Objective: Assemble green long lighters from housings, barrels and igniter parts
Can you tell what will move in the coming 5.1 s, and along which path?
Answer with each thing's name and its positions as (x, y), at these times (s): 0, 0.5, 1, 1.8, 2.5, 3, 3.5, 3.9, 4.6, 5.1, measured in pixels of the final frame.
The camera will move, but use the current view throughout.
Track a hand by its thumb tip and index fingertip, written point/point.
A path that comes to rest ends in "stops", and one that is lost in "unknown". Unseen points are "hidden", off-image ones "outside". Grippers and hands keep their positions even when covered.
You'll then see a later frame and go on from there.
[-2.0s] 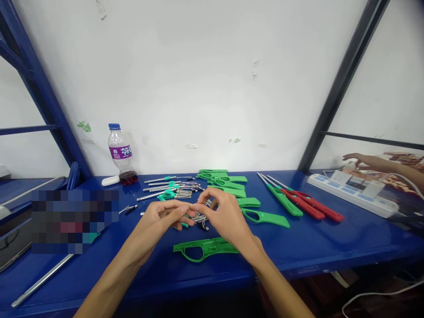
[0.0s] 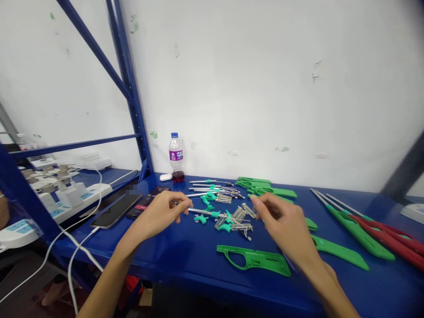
metal lighter barrel with teal collar and wires: (215, 214) (215, 214) (215, 214) (216, 205) (213, 234) (212, 240) (214, 250) stops
left hand: (195, 205)/(191, 214) (172, 208)/(174, 204) (206, 212)/(208, 210) (214, 207)/(212, 208) (211, 237)/(211, 232) (211, 240)/(210, 237) (215, 251)/(218, 240) (212, 250)/(220, 253) (210, 247)/(221, 249) (209, 249)/(221, 249)
right hand: (251, 198)/(257, 218) (266, 204)/(267, 208) (260, 219)/(258, 222) (258, 242)/(262, 250) (265, 266)/(269, 269) (265, 267)/(263, 248) (264, 266)/(257, 248) (265, 265)/(257, 245) (265, 266)/(259, 254) (266, 267)/(259, 254)

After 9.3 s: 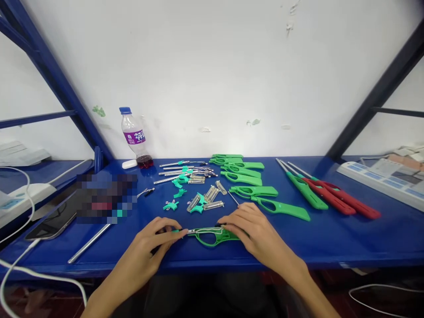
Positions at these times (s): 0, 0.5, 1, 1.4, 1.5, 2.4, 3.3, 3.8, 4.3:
left hand: (175, 238)/(191, 232) (177, 238)/(189, 235) (176, 239)/(190, 231) (176, 239)/(189, 232) (177, 239)/(189, 232) (174, 240)/(184, 229) (179, 199)/(181, 196) (194, 206)/(189, 195) (195, 207)/(199, 205)
right hand: (225, 226)/(218, 225) (225, 232)/(218, 230) (223, 237)/(221, 236) (222, 238)/(223, 238) (222, 238)/(224, 239) (225, 235)/(221, 230) (229, 212)/(219, 211) (240, 183)/(231, 181) (236, 194)/(232, 192)

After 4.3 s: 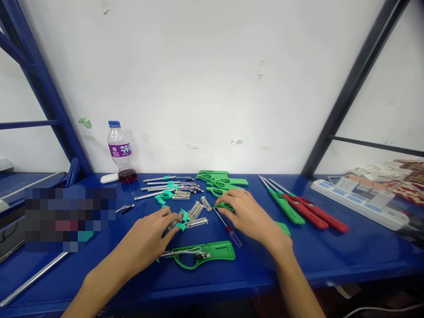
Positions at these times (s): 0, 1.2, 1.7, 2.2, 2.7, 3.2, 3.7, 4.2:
plastic drink bottle with purple label: (121, 152) (121, 152) (121, 152) (121, 152) (121, 152) (121, 152) (118, 152) (122, 138)
green lighter housing cover: (278, 227) (278, 227) (278, 227) (261, 225) (259, 224) (248, 223) (255, 227) (255, 227)
right hand: (220, 209)/(216, 207) (247, 213)/(241, 206) (247, 210)/(243, 201) (268, 234)/(267, 224) (251, 231)/(246, 217) (238, 221)/(234, 214) (238, 227)/(231, 216) (233, 227)/(228, 217)

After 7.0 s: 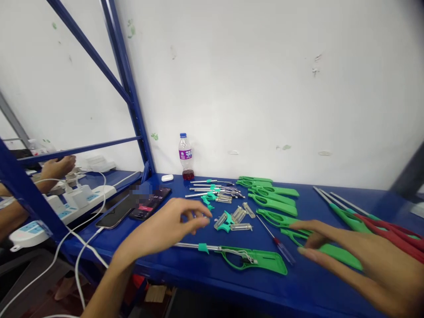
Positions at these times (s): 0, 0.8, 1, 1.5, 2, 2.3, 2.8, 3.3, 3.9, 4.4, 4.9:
small clear lighter fuel tank: (241, 227) (241, 227) (241, 227) (241, 227) (241, 227) (239, 227) (241, 234) (237, 219) (239, 210) (244, 211) (240, 215)
left hand: (211, 223)/(210, 224) (199, 220)/(200, 216) (199, 220)/(199, 216) (196, 226)/(194, 220) (199, 218)/(199, 205) (209, 221)/(213, 219) (215, 218)/(216, 221) (210, 216)/(212, 221) (222, 213)/(226, 215) (229, 208)/(225, 211) (235, 211)/(230, 215)
right hand: (306, 251)/(292, 229) (279, 211)/(271, 203) (297, 208)/(291, 205) (297, 207)/(292, 205) (257, 217)/(249, 213) (243, 231)/(245, 227) (242, 241)/(245, 236) (243, 221)/(234, 215) (240, 218)/(237, 209) (247, 212)/(248, 213) (245, 216)/(242, 220)

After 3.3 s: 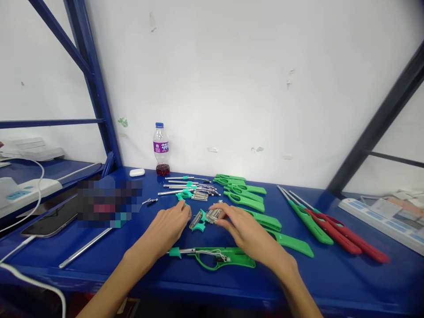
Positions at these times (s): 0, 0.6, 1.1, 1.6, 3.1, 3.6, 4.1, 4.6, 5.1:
small clear lighter fuel tank: (213, 216) (216, 208) (221, 209) (217, 213) (211, 229) (211, 233) (209, 231) (214, 227) (238, 216)
left hand: (186, 214)/(187, 219) (199, 211)/(202, 212) (206, 206)/(202, 209) (213, 209)/(206, 213) (211, 233)/(181, 233) (212, 234)/(181, 233) (209, 230)/(181, 236) (215, 226)/(188, 233) (222, 241)/(226, 240)
right hand: (219, 219)/(210, 213) (217, 216)/(215, 206) (224, 210)/(225, 211) (222, 214)/(219, 219) (241, 241)/(219, 244) (241, 248)/(218, 248) (239, 245)/(215, 242) (234, 230)/(222, 241) (239, 221)/(230, 205)

